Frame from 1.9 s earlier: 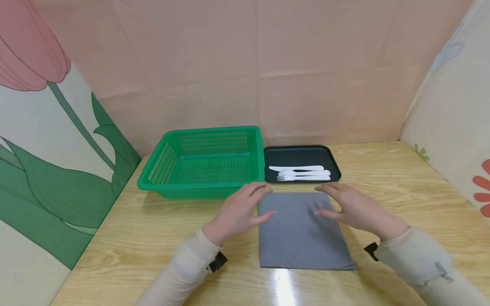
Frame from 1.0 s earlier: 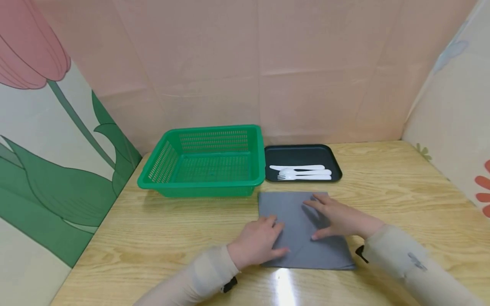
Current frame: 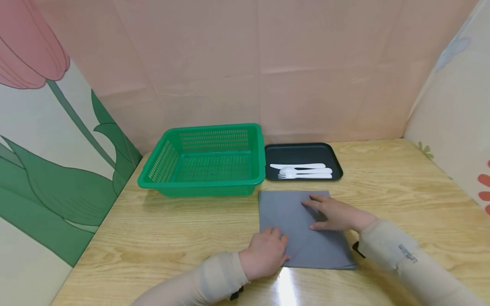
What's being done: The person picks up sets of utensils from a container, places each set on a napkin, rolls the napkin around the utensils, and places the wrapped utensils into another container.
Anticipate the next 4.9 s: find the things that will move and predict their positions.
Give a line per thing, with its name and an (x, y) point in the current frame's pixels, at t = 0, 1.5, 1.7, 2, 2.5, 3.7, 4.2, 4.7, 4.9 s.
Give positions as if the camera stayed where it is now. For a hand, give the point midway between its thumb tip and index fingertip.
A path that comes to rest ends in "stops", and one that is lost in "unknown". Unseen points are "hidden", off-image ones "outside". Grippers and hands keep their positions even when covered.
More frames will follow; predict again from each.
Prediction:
left hand: (295, 251) (294, 249) (294, 249) (294, 249) (294, 249) (289, 248) stops

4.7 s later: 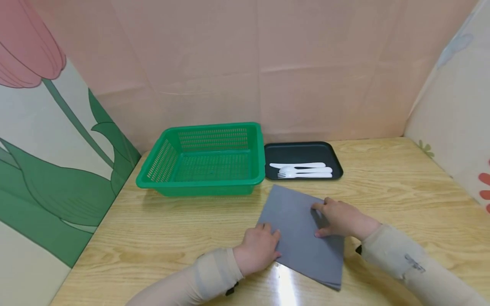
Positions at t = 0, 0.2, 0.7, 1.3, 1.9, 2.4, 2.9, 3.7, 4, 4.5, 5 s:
left hand: (286, 248) (286, 246) (287, 245) (287, 242) (285, 240) (284, 238) (282, 237) (282, 237) (279, 238) (272, 243) (272, 244)
right hand: (323, 224) (324, 225) (324, 227) (326, 228) (329, 229) (332, 233) stops

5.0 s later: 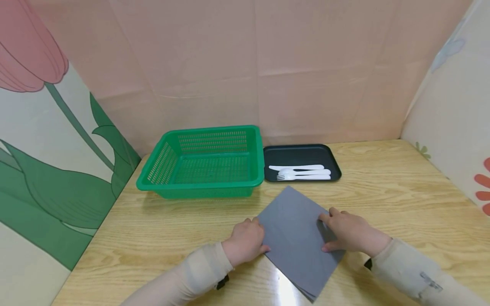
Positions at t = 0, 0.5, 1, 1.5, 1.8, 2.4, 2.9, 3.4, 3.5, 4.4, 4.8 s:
right hand: (331, 238) (330, 233) (326, 215) (324, 196) (324, 190) (325, 183) (325, 180) (322, 178) (322, 178) (318, 177) (317, 178)

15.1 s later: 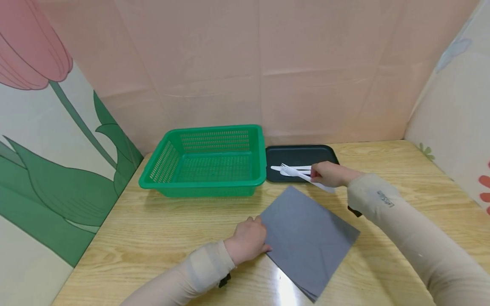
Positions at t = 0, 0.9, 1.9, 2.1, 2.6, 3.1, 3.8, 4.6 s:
white plastic fork: (307, 178) (307, 179) (306, 181) (306, 181) (305, 182) (306, 184) (306, 186) (305, 189)
right hand: (321, 181) (321, 183) (320, 185) (319, 185) (319, 187) (318, 188) (318, 190) (317, 194)

